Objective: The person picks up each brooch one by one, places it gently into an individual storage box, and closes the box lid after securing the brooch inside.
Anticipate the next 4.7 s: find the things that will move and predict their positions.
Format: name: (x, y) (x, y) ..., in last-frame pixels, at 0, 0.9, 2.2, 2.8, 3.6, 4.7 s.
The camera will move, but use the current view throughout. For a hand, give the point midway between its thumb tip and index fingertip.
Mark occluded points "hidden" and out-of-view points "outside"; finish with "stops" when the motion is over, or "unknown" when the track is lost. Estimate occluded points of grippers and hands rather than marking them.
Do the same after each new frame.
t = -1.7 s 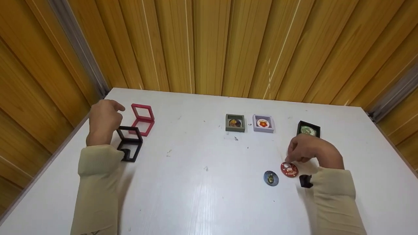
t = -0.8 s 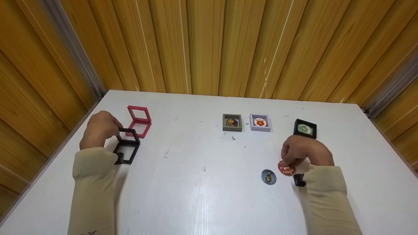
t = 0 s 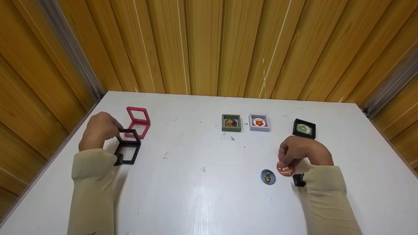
black hinged display box: (127, 146) (141, 138) (157, 137) (170, 136) (175, 136) (186, 136)
round red brooch: (285, 168) (283, 162) (282, 155) (278, 145) (275, 143) (269, 139)
left hand: (125, 134) (136, 127) (153, 126) (164, 126) (169, 125) (181, 124)
right hand: (285, 166) (285, 158) (286, 151) (283, 142) (280, 140) (275, 136)

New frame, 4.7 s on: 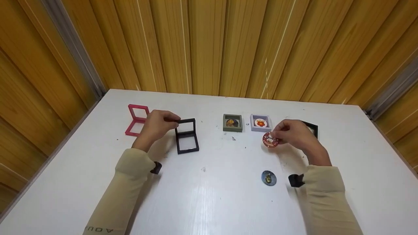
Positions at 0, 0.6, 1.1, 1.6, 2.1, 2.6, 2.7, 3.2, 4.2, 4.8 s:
black hinged display box: (187, 136) (195, 137) (204, 138) (213, 138) (220, 140) (222, 141) (223, 141) (227, 142) (237, 141) (237, 141)
round red brooch: (270, 140) (267, 136) (264, 135) (258, 135) (251, 138) (244, 140) (243, 140) (238, 140) (240, 144) (238, 147)
left hand: (182, 124) (191, 124) (200, 125) (209, 128) (217, 129) (219, 130) (220, 130) (224, 130) (235, 128) (235, 129)
right hand: (276, 137) (273, 133) (270, 132) (265, 131) (257, 134) (251, 136) (250, 136) (246, 137) (247, 140) (245, 142)

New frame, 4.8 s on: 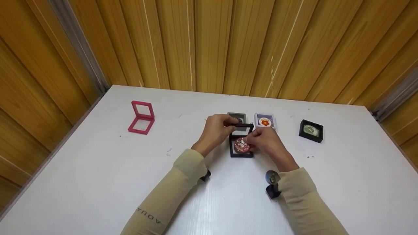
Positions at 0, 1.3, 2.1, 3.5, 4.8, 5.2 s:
left hand: (240, 127) (240, 128) (240, 130) (240, 147) (231, 139) (233, 144)

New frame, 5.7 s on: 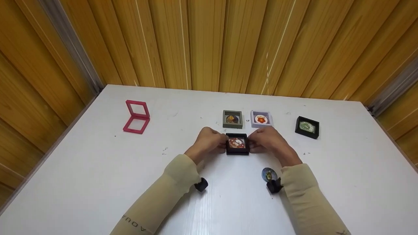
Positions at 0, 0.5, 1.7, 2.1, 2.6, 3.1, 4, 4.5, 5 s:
black hinged display box: (238, 144) (238, 144) (237, 144) (237, 144) (237, 144) (238, 144) (249, 142) (265, 142) (278, 143)
round red brooch: (237, 143) (237, 143) (237, 143) (237, 143) (237, 143) (237, 143) (248, 142) (265, 141) (278, 142)
left hand: (230, 142) (231, 143) (231, 144) (231, 144) (231, 144) (231, 144) (244, 143) (260, 144) (273, 145)
right hand: (252, 141) (250, 141) (250, 142) (250, 142) (250, 142) (250, 142) (261, 141) (278, 139) (291, 140)

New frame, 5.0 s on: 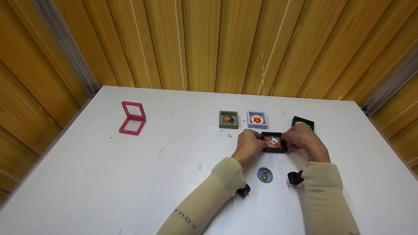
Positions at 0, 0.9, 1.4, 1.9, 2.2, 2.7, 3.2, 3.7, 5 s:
black hinged display box: (274, 142) (284, 143) stops
round red brooch: (273, 142) (282, 142) stops
left hand: (268, 145) (279, 145) (268, 131) (247, 114) (223, 107) (175, 98) (139, 93) (135, 104) (136, 106)
right hand: (287, 140) (297, 142) (296, 139) (279, 147) (271, 158) (270, 169) (269, 172) (268, 174) (264, 174)

